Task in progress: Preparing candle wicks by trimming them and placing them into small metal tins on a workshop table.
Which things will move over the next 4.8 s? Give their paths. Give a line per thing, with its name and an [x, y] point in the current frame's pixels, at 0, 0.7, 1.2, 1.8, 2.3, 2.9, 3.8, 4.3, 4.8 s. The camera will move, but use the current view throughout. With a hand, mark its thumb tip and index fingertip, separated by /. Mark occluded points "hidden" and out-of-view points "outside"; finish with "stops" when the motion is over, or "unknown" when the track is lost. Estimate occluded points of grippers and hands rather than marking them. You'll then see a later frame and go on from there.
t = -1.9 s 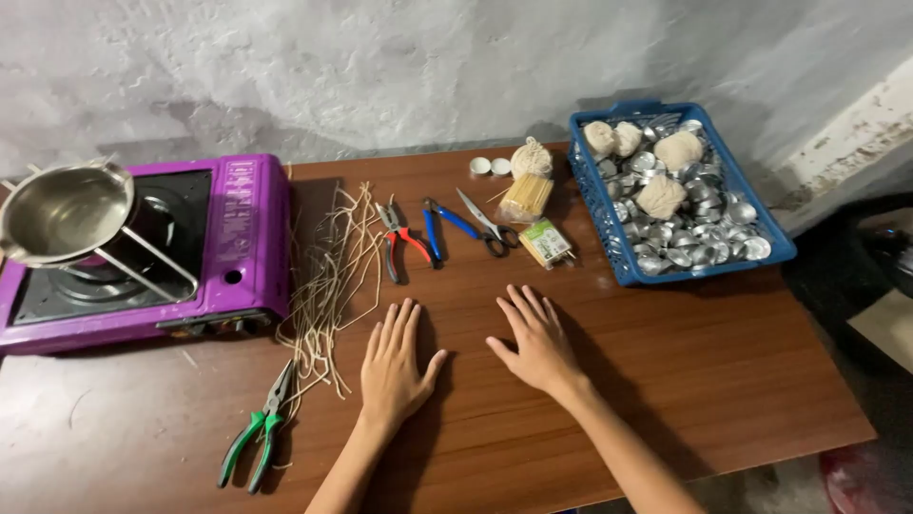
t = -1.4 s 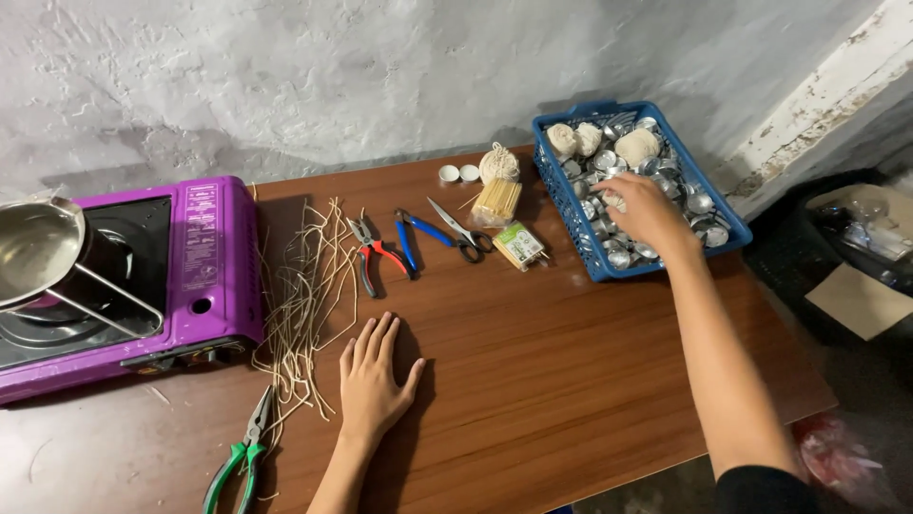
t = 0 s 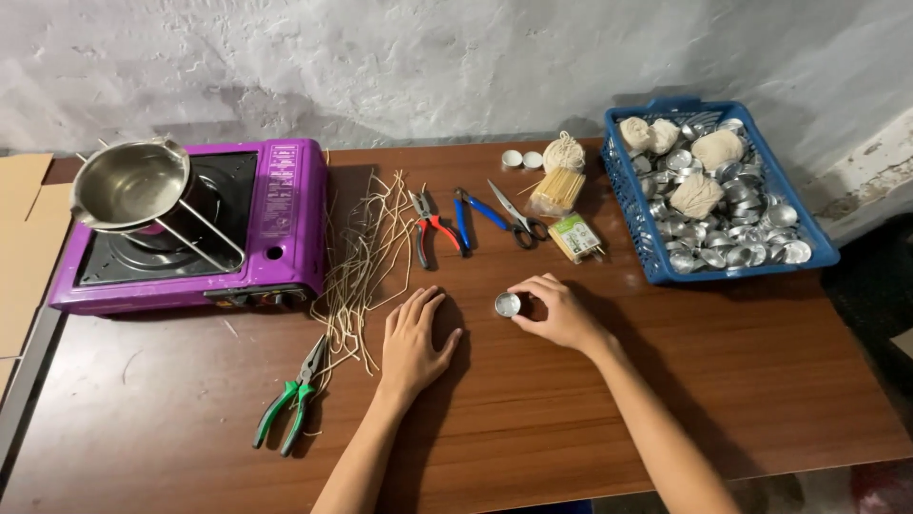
thin wooden toothpick: hidden hidden hidden hidden [598, 255] [599, 255] [607, 282] [607, 282] [595, 266]
left hand: [460, 335]/[443, 298] [430, 331]/[424, 305] [370, 335]/[353, 330] [366, 331]/[355, 338] [362, 331]/[349, 339] [368, 329]/[352, 335] [371, 334]/[360, 334] stops
right hand: [514, 321]/[508, 293] [510, 321]/[503, 297] [510, 317]/[503, 297] [510, 314]/[504, 295] [606, 264]/[613, 254] [599, 258]/[602, 260] [563, 244]/[576, 216] [557, 248]/[578, 229] [589, 269]/[598, 264]

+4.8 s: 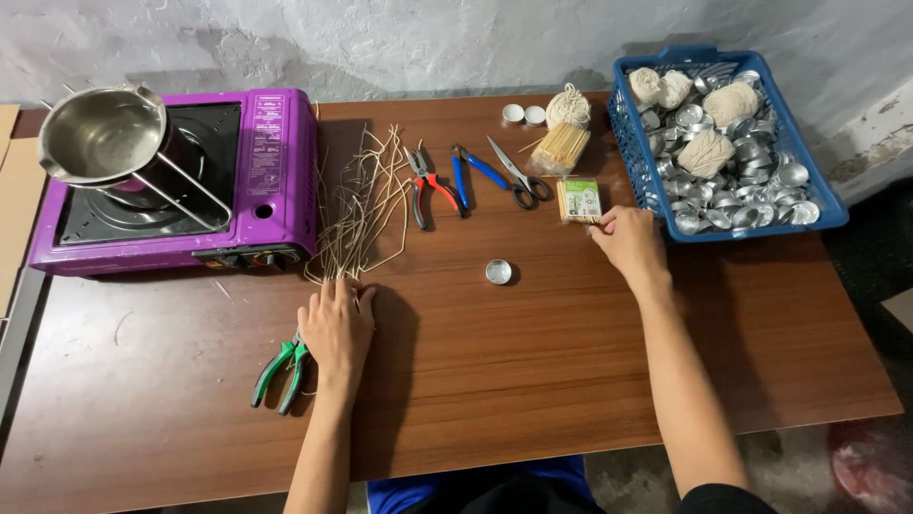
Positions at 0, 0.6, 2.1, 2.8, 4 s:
thin wooden toothpick: [599, 227] [593, 226] [600, 253] [515, 264] [485, 265]
left hand: [375, 292]/[354, 292] [372, 294]/[349, 292] [378, 292]/[362, 289] [487, 256]/[494, 249] [481, 260]/[481, 258]
right hand: [592, 231]/[602, 225] [595, 229]/[595, 230] [612, 264]/[616, 274] [509, 276]/[514, 274] [492, 275]/[487, 264]

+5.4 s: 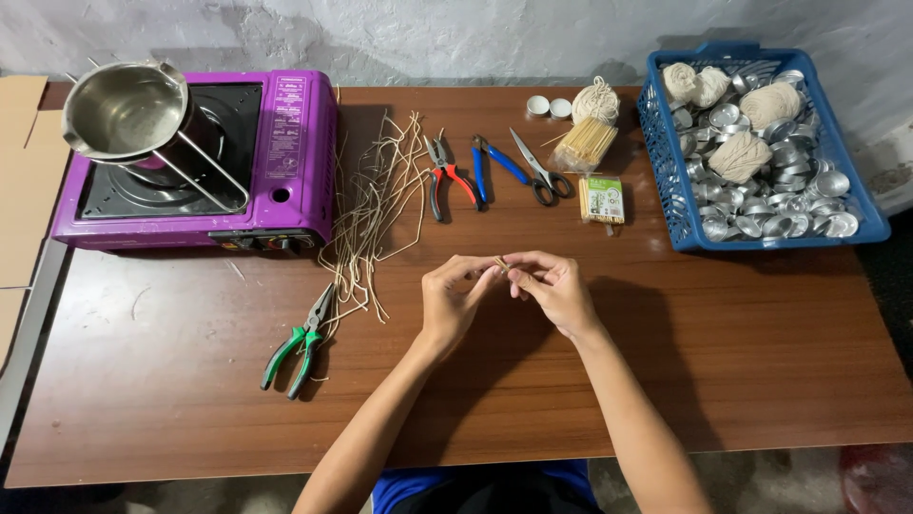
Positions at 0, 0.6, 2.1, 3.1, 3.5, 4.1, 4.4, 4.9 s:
thin wooden toothpick: [504, 264] [503, 266] [495, 263] [491, 293] [504, 267] [499, 275] [500, 275] [491, 282]
left hand: [498, 268]/[500, 263] [502, 272]/[501, 263] [500, 269]/[498, 265] [487, 291]/[485, 284] [503, 280]/[505, 272] [499, 279]/[495, 275] [499, 276]/[494, 275] [490, 284]/[488, 290]
right hand: [510, 270]/[505, 258] [508, 270]/[503, 259] [508, 270]/[496, 261] [500, 293]/[495, 295] [516, 270]/[508, 264] [508, 276]/[500, 270] [505, 279]/[497, 275] [498, 288]/[492, 280]

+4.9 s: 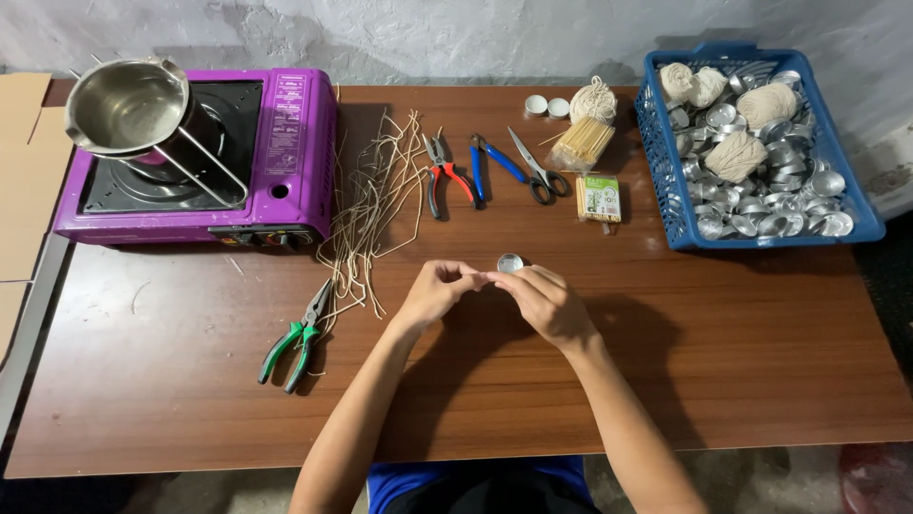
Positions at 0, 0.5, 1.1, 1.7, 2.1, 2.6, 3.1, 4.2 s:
thin wooden toothpick: [486, 276] [486, 290] [492, 267] [491, 266] [490, 267] [491, 264] [487, 259] [417, 225]
left hand: [486, 279]/[484, 285] [482, 289]/[465, 300] [488, 274]/[482, 260] [488, 270]/[485, 263] [488, 268]/[482, 259] [489, 266]/[483, 258] [491, 266]/[490, 263] [422, 232]/[421, 227]
right hand: [493, 282]/[486, 273] [497, 291]/[489, 281] [509, 270]/[518, 251] [502, 270]/[511, 243] [497, 271]/[492, 258] [498, 270]/[493, 257] [491, 273]/[497, 263] [415, 204]/[451, 182]

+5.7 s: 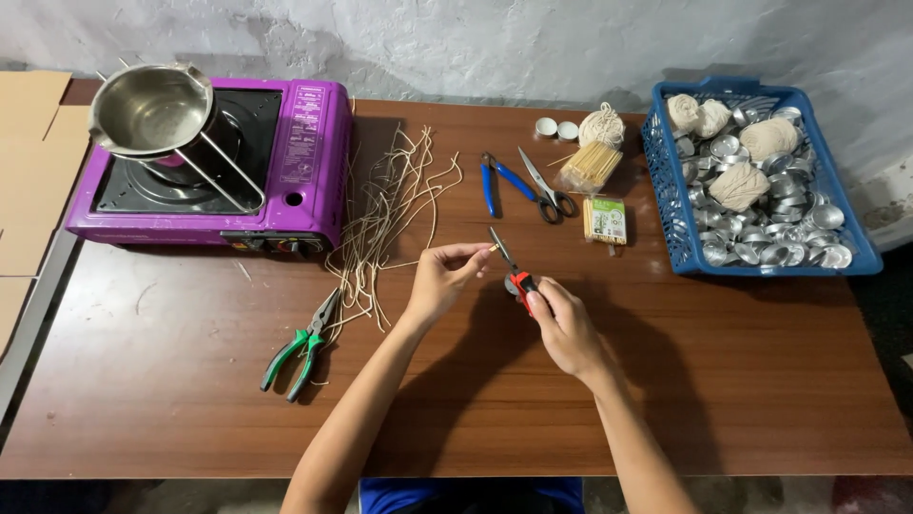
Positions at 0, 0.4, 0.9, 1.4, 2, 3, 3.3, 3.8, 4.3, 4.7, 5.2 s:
right hand: [528, 293]/[533, 313] [519, 288]/[525, 306] [519, 293]/[522, 302] [514, 296]/[513, 301] [511, 296]/[517, 299] [515, 302]/[519, 304] stops

